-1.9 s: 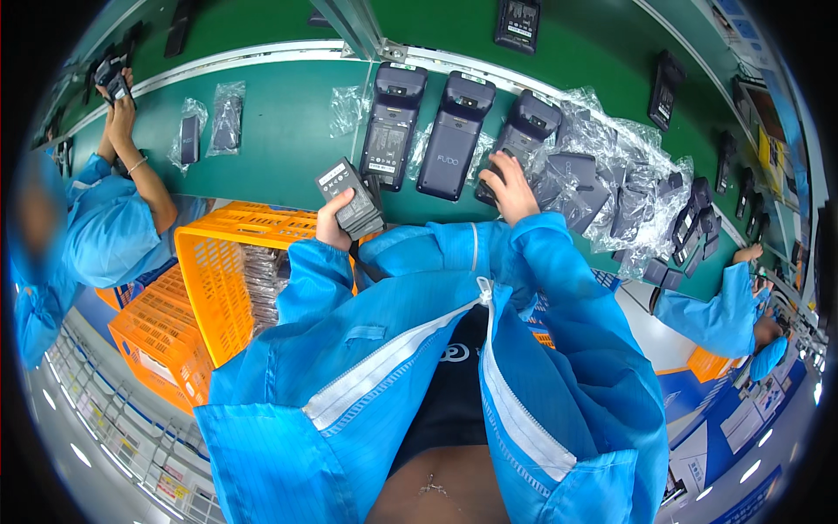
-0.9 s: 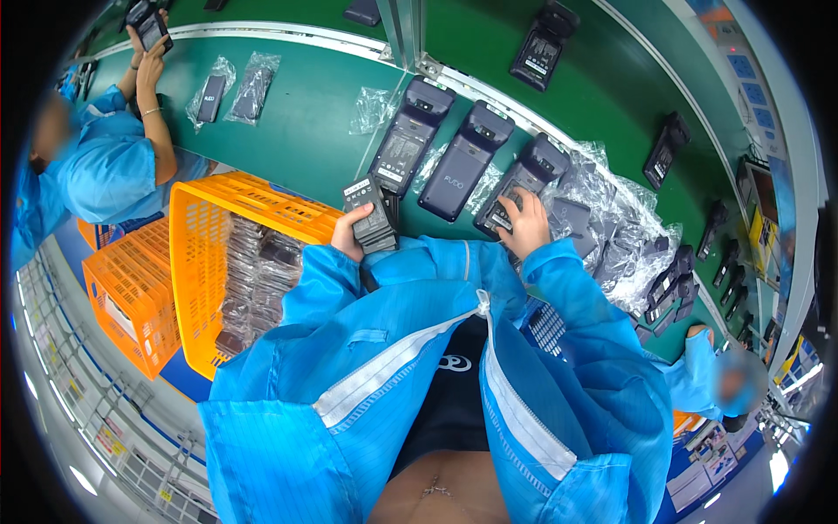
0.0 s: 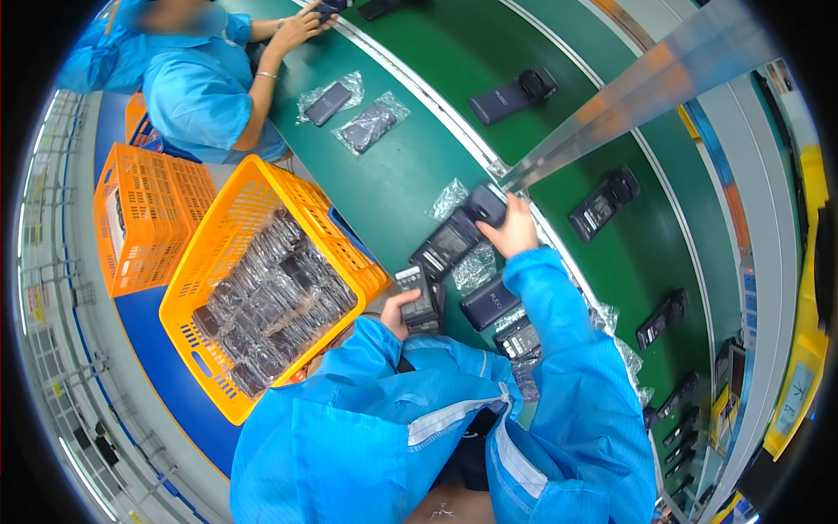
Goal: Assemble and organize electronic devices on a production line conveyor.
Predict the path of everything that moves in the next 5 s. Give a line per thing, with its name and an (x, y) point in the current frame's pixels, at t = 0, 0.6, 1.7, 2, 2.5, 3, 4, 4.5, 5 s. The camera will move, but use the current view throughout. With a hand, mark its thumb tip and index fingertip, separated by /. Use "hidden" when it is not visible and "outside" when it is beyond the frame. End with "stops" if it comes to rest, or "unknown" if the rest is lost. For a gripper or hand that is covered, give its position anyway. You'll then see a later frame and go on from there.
stack of black batteries: (419, 300) (381, 259) (410, 290) (413, 292) (439, 308) (496, 309) (515, 293) (532, 315) (532, 315)
handheld terminal with open back: (458, 233) (410, 180) stops
handheld terminal with FUDO cover: (498, 299) (498, 299) (461, 241) (465, 243) (514, 265) (637, 257) stops
dark FUDO battery cover: hidden hidden hidden hidden hidden hidden hidden (528, 370) (510, 338)
left hand: (415, 292)/(429, 290) (370, 256)/(382, 249) (390, 272)/(404, 272) (405, 280)/(417, 283) (414, 292)/(433, 283) (489, 308)/(483, 293) (481, 282)/(478, 253) (510, 373)/(530, 353) (501, 337)/(503, 326)
right hand: (484, 225)/(510, 193) (466, 216)/(478, 187) (492, 240)/(517, 208) (523, 269)/(547, 243) (521, 261)/(551, 234) (652, 241)/(664, 226) (523, 392)/(552, 393) (528, 390)/(542, 403) (554, 407)/(553, 403)

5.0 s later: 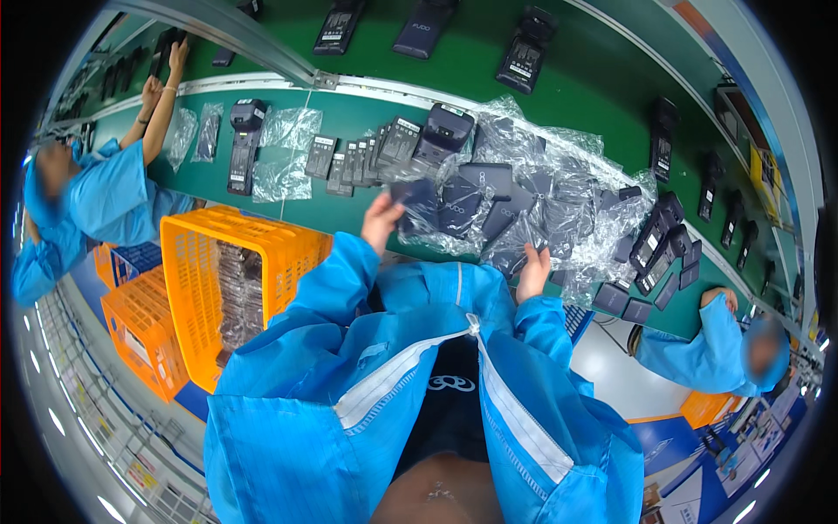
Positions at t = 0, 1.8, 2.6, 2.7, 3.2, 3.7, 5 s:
dark FUDO battery cover: (414, 199) (482, 220) (336, 115) (331, 117) (408, 148) (371, 191) (205, 108)
dark FUDO battery cover: hidden (515, 227) (522, 219) (521, 221) (526, 240) (577, 214) (435, 117)
left hand: (400, 203)/(401, 193) (503, 245)/(498, 214) (276, 162)/(377, 102) (266, 174)/(379, 99) (376, 188)/(443, 146) (291, 221)/(420, 163) (199, 143)/(188, 112)
right hand: (530, 245)/(532, 241) (609, 235)/(635, 234) (502, 232)/(547, 215) (506, 238)/(547, 216) (526, 253)/(532, 239) (595, 201)/(520, 174) (338, 81)/(337, 84)

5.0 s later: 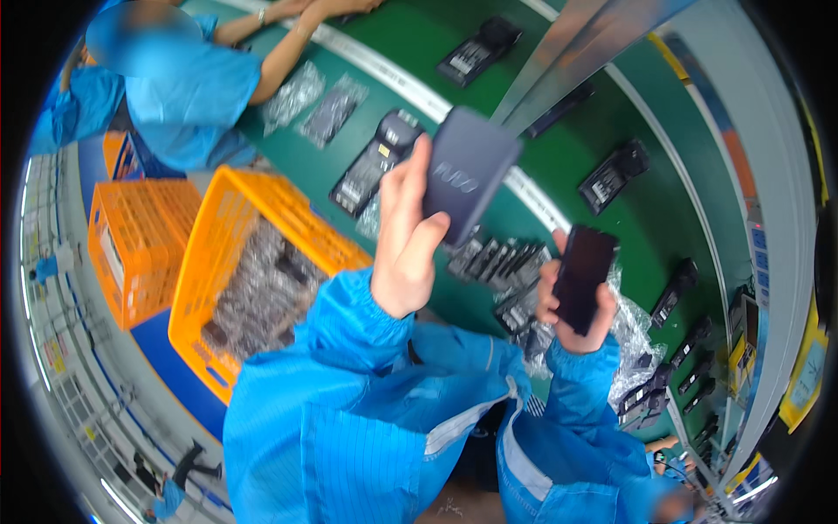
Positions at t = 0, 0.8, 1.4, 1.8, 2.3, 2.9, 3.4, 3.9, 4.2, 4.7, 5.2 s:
dark FUDO battery cover: (465, 174) (451, 44) (456, 39) (449, 37) (432, 23) (427, 14) (422, 15) (418, 8) hidden hidden hidden
dark FUDO battery cover: (583, 278) (587, 168) (586, 160) (569, 166) (547, 127) (532, 131) (557, 129) (578, 128) (579, 154) stops
left hand: (442, 218)/(424, 143) (452, 55)/(423, 31) (459, 54)/(451, 30) (450, 51)/(452, 29) (432, 33)/(434, 15) (425, 23)/(428, 6) (416, 24)/(421, 9) (413, 18)/(420, 1) (431, 36)/(424, 12) (410, 56)/(410, 49) (530, 337)/(546, 321)
right hand: (609, 286)/(565, 234) (580, 167)/(617, 181) (582, 158)/(617, 174) (580, 182)/(579, 153) (546, 158)/(555, 138) (618, 365)/(621, 376) (541, 137)/(579, 136) (541, 121)/(574, 122) (539, 141)/(575, 138) (589, 355)/(604, 356) (582, 367)/(587, 360)

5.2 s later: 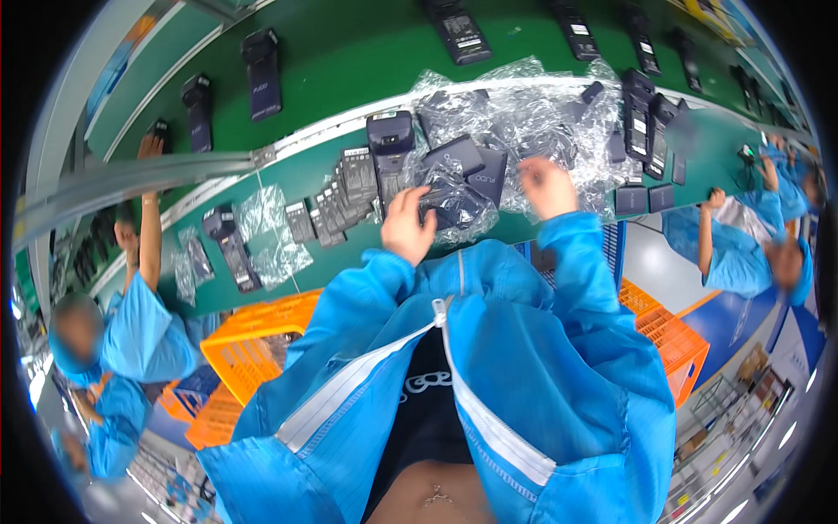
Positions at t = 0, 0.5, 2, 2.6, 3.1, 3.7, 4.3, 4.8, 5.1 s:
dark FUDO battery cover: (452, 206) (466, 208) (604, 162) (571, 167) (573, 171) (585, 164) (611, 143) (640, 144) (630, 140)
dark FUDO battery cover: hidden hidden hidden hidden hidden (532, 162) (534, 145) (517, 118) (522, 110)
left hand: (433, 213)/(424, 188) (451, 202)/(441, 192) (486, 188)/(450, 182) (519, 140)/(595, 146) (570, 177)/(588, 146) (560, 168)/(552, 136) (518, 140)/(555, 124) (564, 157)/(494, 74) (560, 149)/(465, 72)
right hand: (524, 176)/(523, 164) (476, 222)/(475, 211) (641, 153)/(620, 152) (632, 149)/(638, 114) (566, 217)/(594, 161) (596, 195)/(599, 159) (635, 173)/(621, 143) (661, 169)/(645, 142) (654, 165)/(636, 138)

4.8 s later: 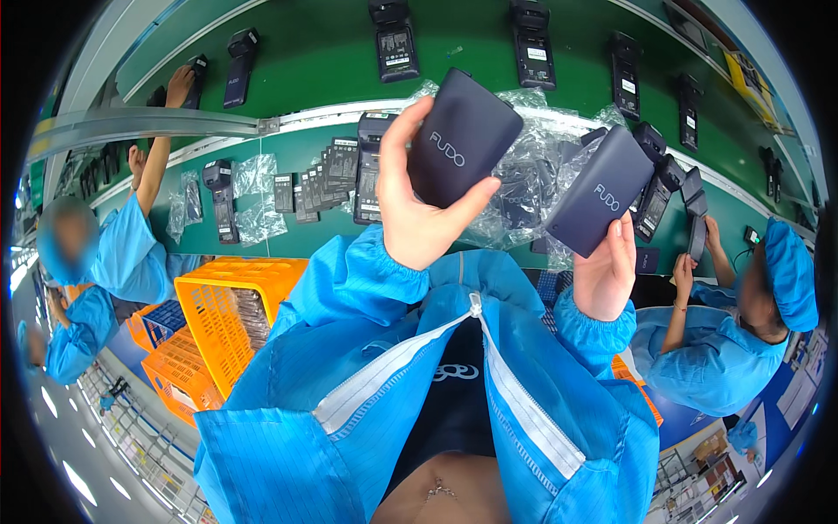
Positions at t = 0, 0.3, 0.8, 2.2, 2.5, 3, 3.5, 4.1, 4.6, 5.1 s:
dark FUDO battery cover: (601, 191) (590, 185) (582, 190) (524, 197) (538, 201) (537, 242) (490, 208) (497, 195) (510, 225) (426, 228)
dark FUDO battery cover: (462, 140) (434, 128) (443, 111) (362, 42) (362, 39) (306, 55) stops
black battery with white label: hidden hidden hidden hidden hidden hidden hidden hidden (322, 141) (336, 125)
black battery with white label: hidden hidden hidden hidden hidden hidden hidden hidden (335, 158) (397, 132)
left hand: (491, 186)/(430, 95) (490, 177)/(384, 93) (484, 166)/(407, 87) (367, 52)/(344, 40) (374, 49)/(349, 36) (344, 102)/(323, 82) (339, 173)/(315, 162) (359, 156)/(334, 144) (330, 136)/(317, 136) (339, 118)/(348, 109)
right hand: (620, 222)/(612, 191) (611, 216)/(602, 185) (606, 217)/(595, 189) (540, 224)/(544, 208) (551, 228)/(556, 211) (548, 235)/(534, 227) (474, 207)/(490, 200) (484, 204)/(510, 193) (522, 192)/(509, 204) (412, 174)/(407, 156)

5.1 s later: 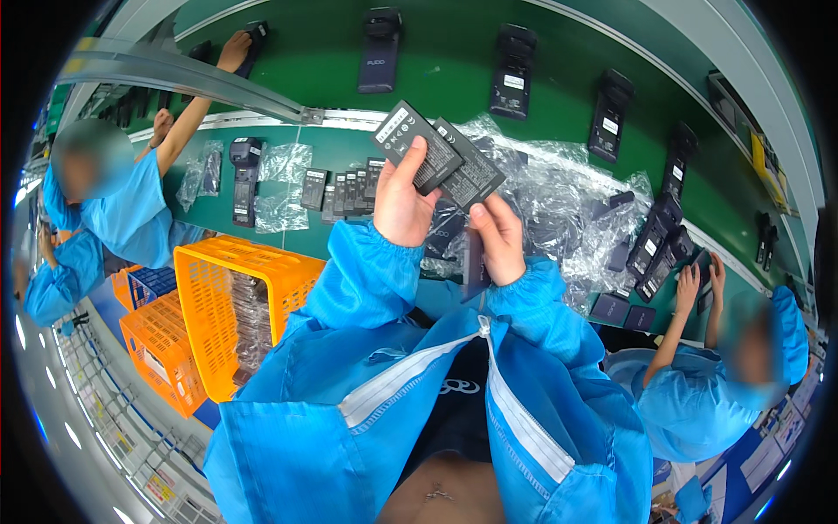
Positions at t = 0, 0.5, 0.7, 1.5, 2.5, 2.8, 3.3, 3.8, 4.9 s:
dark FUDO battery cover: (473, 265) (551, 281) (571, 286) (571, 313) (555, 306) (552, 307) (569, 290) (565, 309) (543, 305)
black battery with white label: (416, 147) (462, 142) (451, 123) (486, 82) (478, 75) (468, 70) (510, 74) stops
black battery with white label: (467, 168) (555, 196) (589, 217) (588, 256) (571, 248) (568, 246) (571, 232) (547, 107) (529, 94)
left hand: (418, 139)/(423, 130) (436, 133)/(455, 123) (438, 113)/(443, 113) (481, 91)/(454, 82) (477, 96)/(473, 69) (468, 89)/(465, 62) (572, 233)/(579, 224) (550, 113)/(540, 95) (533, 113)/(536, 89)
right hand: (471, 211)/(467, 191) (556, 227)/(555, 209) (585, 247)/(589, 229) (589, 277)/(593, 263) (573, 270)/(575, 257) (571, 270)/(572, 259) (586, 250)/(583, 237) (583, 281)/(587, 267) (566, 281)/(571, 268)

